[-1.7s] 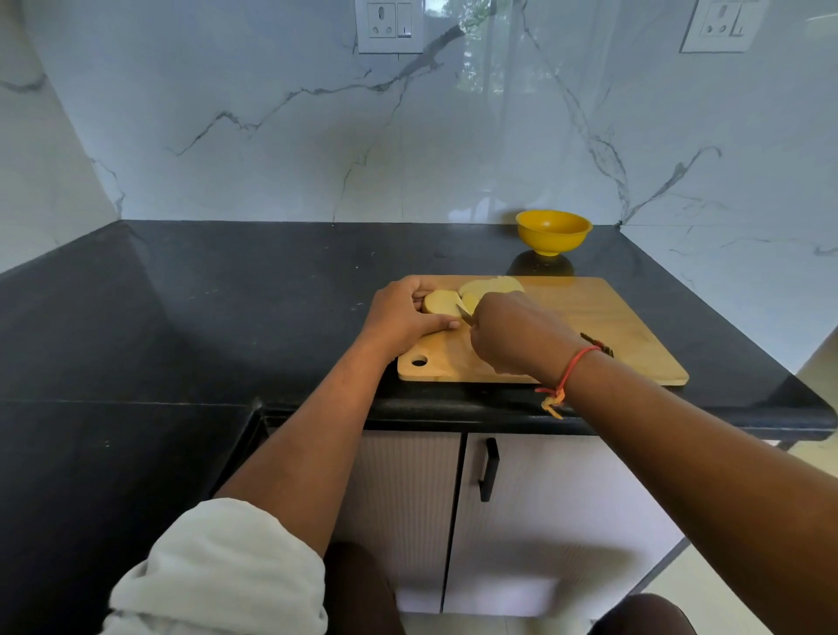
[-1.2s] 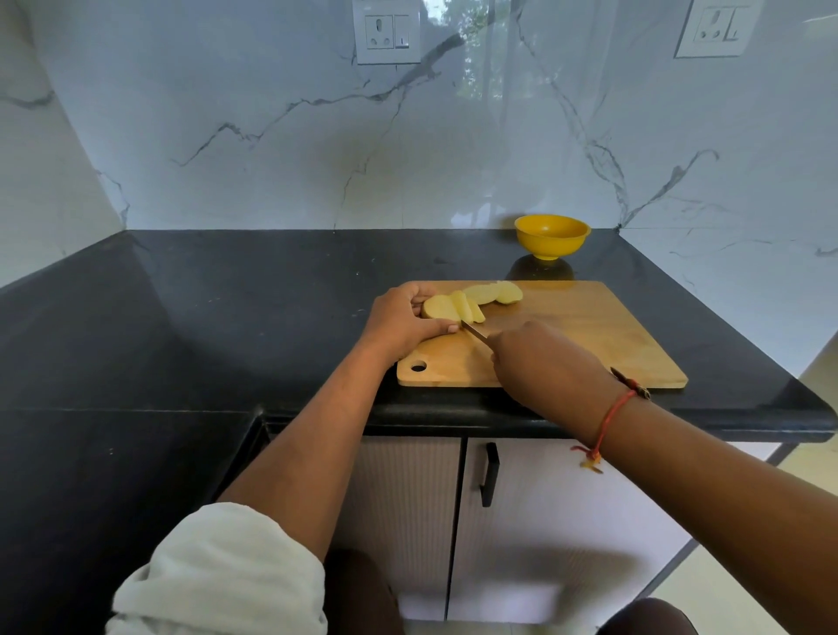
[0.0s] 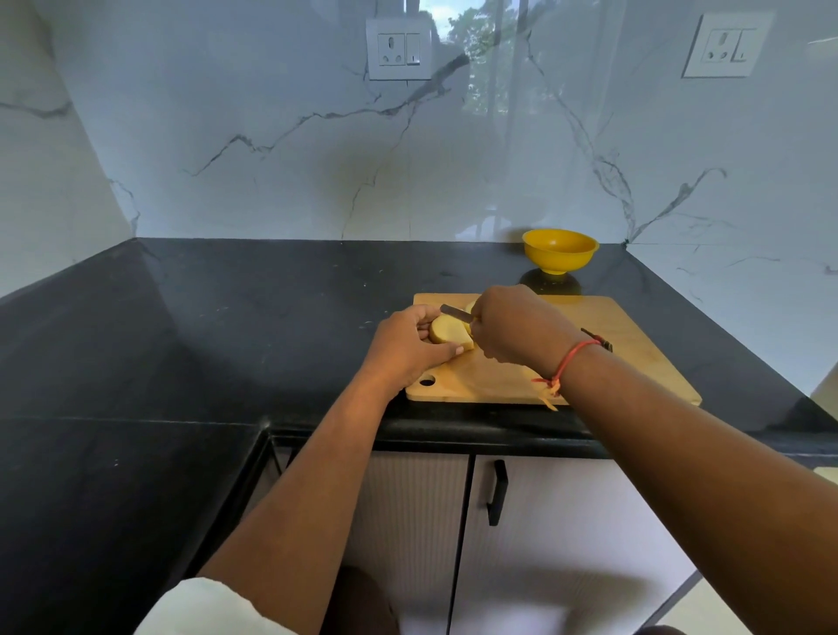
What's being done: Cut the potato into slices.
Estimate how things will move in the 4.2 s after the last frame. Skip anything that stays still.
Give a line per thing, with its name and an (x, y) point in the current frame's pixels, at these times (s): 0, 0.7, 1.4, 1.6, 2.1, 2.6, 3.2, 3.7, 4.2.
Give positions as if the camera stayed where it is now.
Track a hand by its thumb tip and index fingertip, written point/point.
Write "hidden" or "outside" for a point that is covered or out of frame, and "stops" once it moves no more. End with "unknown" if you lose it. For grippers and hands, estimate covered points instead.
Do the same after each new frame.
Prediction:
small knife with yellow handle: (461, 316) (457, 321) (490, 355) (497, 359) (502, 350) (461, 316) (455, 318) (455, 322) (460, 331)
right hand: (477, 323)/(479, 327) (477, 345)/(478, 335) (509, 382)/(506, 373) (527, 394)/(509, 371) (520, 359)/(512, 362) (479, 316)/(476, 320) (467, 324)/(469, 323) (462, 337)/(469, 333) (472, 345)/(476, 342)

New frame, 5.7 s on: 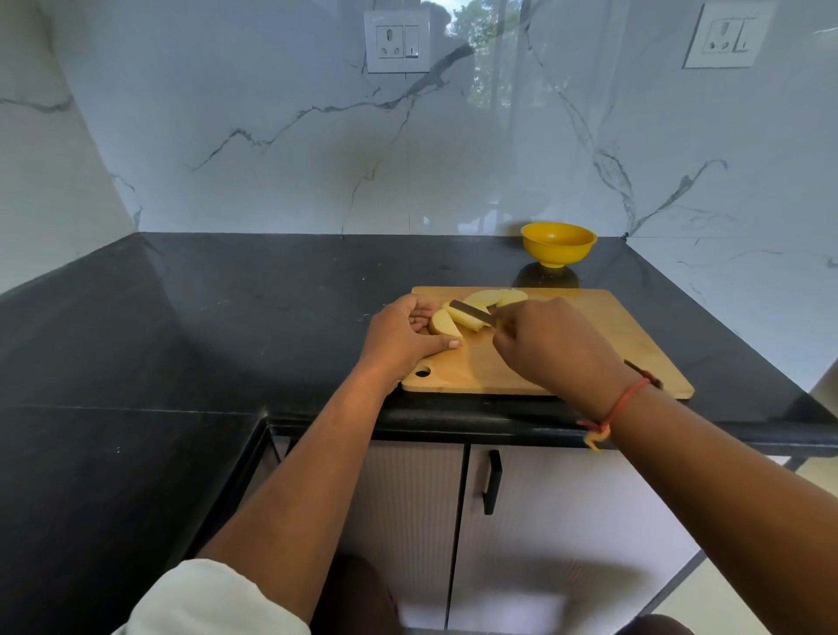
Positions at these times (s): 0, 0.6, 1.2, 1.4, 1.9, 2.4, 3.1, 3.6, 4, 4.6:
small knife with yellow handle: (477, 313) (449, 307) (449, 317) (453, 322) (475, 349) (486, 346) (464, 309) (447, 311) (448, 316) (457, 329)
right hand: (494, 316)/(486, 311) (461, 305)/(465, 309) (459, 328)/(464, 325) (465, 333)/(467, 329) (493, 366)/(489, 364) (536, 383)/(497, 331) (486, 310)/(475, 308) (464, 310)/(458, 311) (460, 324)/(460, 319) (470, 344)/(467, 341)

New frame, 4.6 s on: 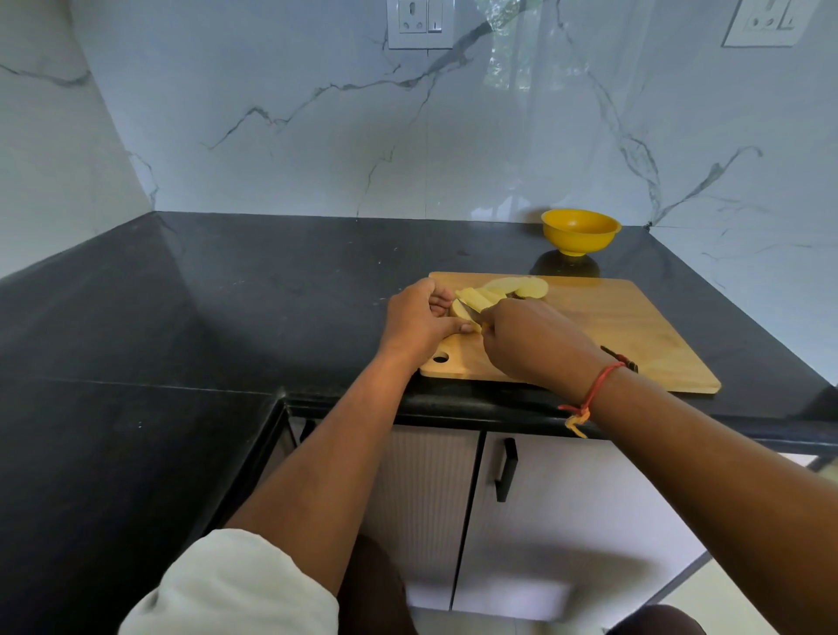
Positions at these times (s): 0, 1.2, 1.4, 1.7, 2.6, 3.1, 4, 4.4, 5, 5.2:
small knife with yellow handle: (475, 316) (496, 336) (503, 334) (512, 329) (497, 319) (492, 317) (467, 310) (466, 308) (460, 310) (459, 311)
left hand: (475, 326)/(452, 299) (471, 327)/(457, 295) (471, 326)/(458, 294) (464, 324)/(455, 298) (455, 318)/(456, 319) (462, 325)/(461, 310) (470, 331)/(459, 314) stops
right hand: (490, 331)/(486, 328) (546, 380)/(505, 328) (546, 362)/(513, 317) (542, 338)/(518, 315) (522, 323)/(502, 303) (512, 321)/(495, 306) (487, 315)/(479, 308) (480, 308)/(479, 309) (473, 323)/(472, 317) (476, 330)/(473, 322)

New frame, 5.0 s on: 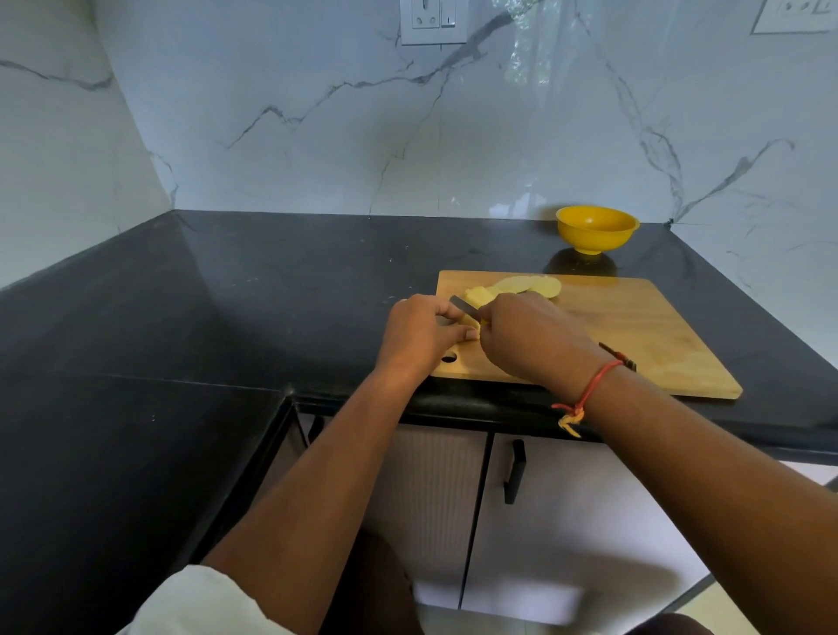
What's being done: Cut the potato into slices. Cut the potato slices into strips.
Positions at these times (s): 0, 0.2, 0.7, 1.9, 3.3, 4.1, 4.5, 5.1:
small knife with yellow handle: (469, 309) (469, 310) (473, 318) (539, 317) (564, 280) (572, 274) (560, 278) (551, 306)
thick cut potato piece: (471, 321) (470, 320) (472, 316) (482, 311) (495, 281) (487, 279) stops
oval potato slice with skin: (515, 284) (515, 284) (515, 284) (515, 284) (515, 284) (527, 248) (518, 313) (515, 323)
left hand: (475, 329)/(470, 316) (476, 330)/(469, 317) (475, 333)/(468, 319) (481, 326)/(472, 299) (506, 285)/(501, 273) (520, 248)/(521, 254) (514, 293)/(511, 298) (516, 330)/(516, 304)
right hand: (482, 323)/(481, 316) (485, 330)/(482, 322) (490, 343)/(484, 337) (574, 334)/(548, 305) (580, 293)/(569, 286) (587, 288)/(577, 282) (576, 292)/(566, 285) (570, 317)/(560, 305)

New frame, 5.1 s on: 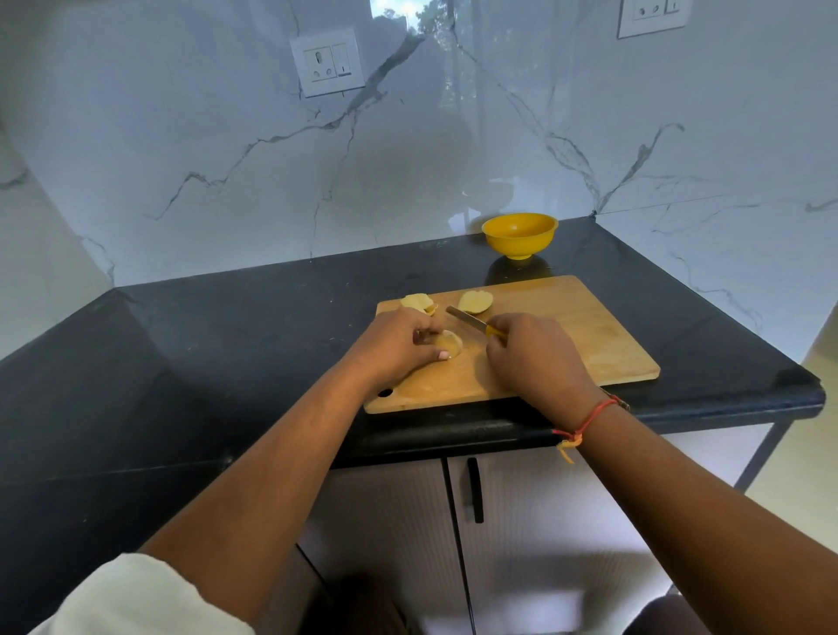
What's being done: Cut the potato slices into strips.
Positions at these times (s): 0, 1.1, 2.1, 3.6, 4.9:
small knife with yellow handle: (474, 322) (467, 331) (484, 358) (453, 327) (470, 340)
right hand: (491, 331)/(484, 319) (475, 332)/(478, 329) (501, 378)/(482, 356) (463, 340)/(468, 347) (483, 356)/(477, 344)

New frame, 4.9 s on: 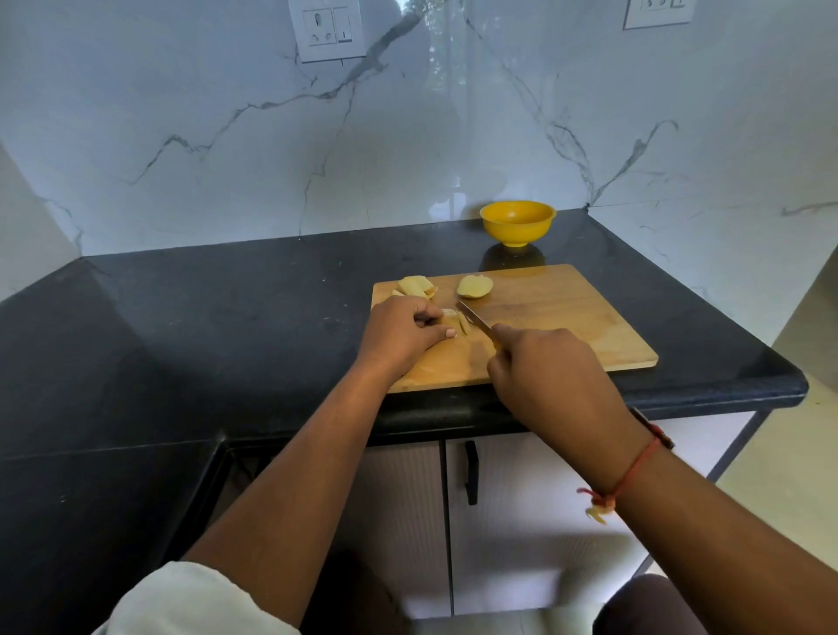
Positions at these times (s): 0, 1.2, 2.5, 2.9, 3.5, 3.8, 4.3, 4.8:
small knife with yellow handle: (478, 322) (450, 311) (452, 308) (444, 309) (445, 322) (457, 346) (475, 340) (486, 329)
right hand: (492, 338)/(483, 326) (458, 327)/(465, 338) (463, 318)/(473, 328) (450, 317)/(463, 329) (458, 342)/(457, 353) (465, 378)/(467, 376) (506, 357)/(491, 341) (510, 336)/(495, 330)

